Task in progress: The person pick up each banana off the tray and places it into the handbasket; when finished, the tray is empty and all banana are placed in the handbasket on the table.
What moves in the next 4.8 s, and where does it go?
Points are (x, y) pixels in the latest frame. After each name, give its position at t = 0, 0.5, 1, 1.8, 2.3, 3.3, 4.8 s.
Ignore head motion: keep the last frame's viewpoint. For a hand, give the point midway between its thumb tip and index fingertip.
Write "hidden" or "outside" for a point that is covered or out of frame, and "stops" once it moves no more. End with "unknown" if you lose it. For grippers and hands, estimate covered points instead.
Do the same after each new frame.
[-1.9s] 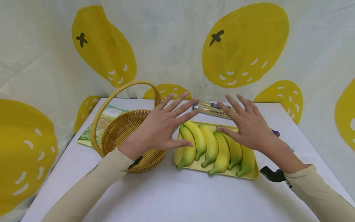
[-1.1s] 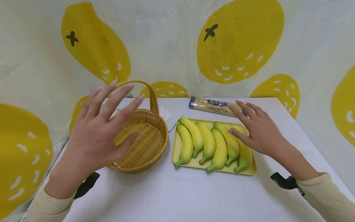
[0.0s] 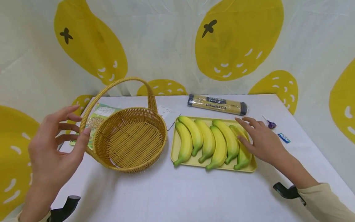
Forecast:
yellow banana with green tips: (244, 147) (244, 147) (244, 145) (245, 144) (247, 142) (246, 128) (214, 114)
right hand: (241, 129) (242, 134) (241, 134) (243, 135) (245, 133) (242, 121) (209, 106)

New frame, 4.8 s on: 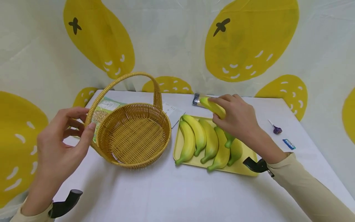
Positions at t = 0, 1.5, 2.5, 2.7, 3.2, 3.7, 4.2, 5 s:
yellow banana with green tips: (222, 115) (184, 112) (158, 116) (157, 118) (152, 116) (148, 121) (148, 121) (149, 125)
right hand: (216, 107) (178, 105) (151, 111) (149, 112) (143, 112) (137, 118) (138, 118) (140, 119)

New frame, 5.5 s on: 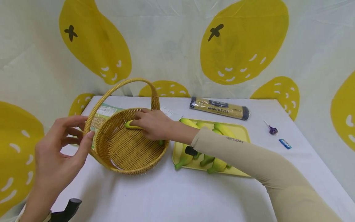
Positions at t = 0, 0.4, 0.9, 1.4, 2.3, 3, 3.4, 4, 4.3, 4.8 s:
right hand: (139, 127) (147, 129) (160, 129) (172, 126) (205, 127) (226, 132) (228, 136) stops

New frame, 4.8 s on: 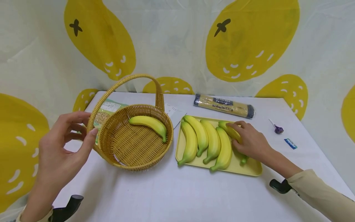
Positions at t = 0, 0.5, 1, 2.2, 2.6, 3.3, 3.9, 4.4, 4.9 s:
yellow banana with green tips: (238, 137) (240, 136) (242, 132) (234, 125) (229, 121) (214, 117) (200, 116) (189, 116) (179, 115)
right hand: (234, 133) (237, 131) (238, 127) (229, 119) (224, 116) (208, 111) (193, 110) (181, 110) (171, 110)

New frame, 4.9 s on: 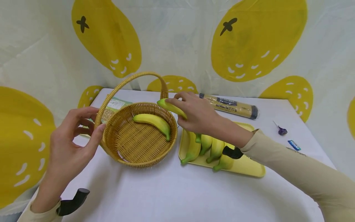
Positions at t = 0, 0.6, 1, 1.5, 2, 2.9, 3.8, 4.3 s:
yellow banana with green tips: (184, 113) (172, 117) (165, 120) (159, 122) (153, 124) (146, 128) stops
right hand: (176, 109) (164, 112) (159, 116) (151, 119) (145, 121) (138, 125) (145, 121) (158, 118)

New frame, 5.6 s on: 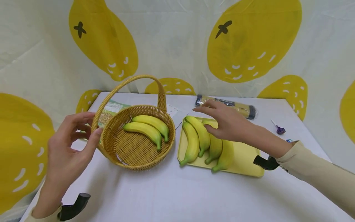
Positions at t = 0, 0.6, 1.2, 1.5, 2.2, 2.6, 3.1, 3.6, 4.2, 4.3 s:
yellow banana with green tips: (228, 150) (228, 150) (228, 150) (228, 150) (229, 149) (235, 147) (237, 145) (240, 142) (241, 136) (240, 135)
right hand: (203, 118) (221, 125) (226, 135) (227, 138) (227, 139) (232, 139) (234, 137) (235, 134) (236, 129) (235, 127)

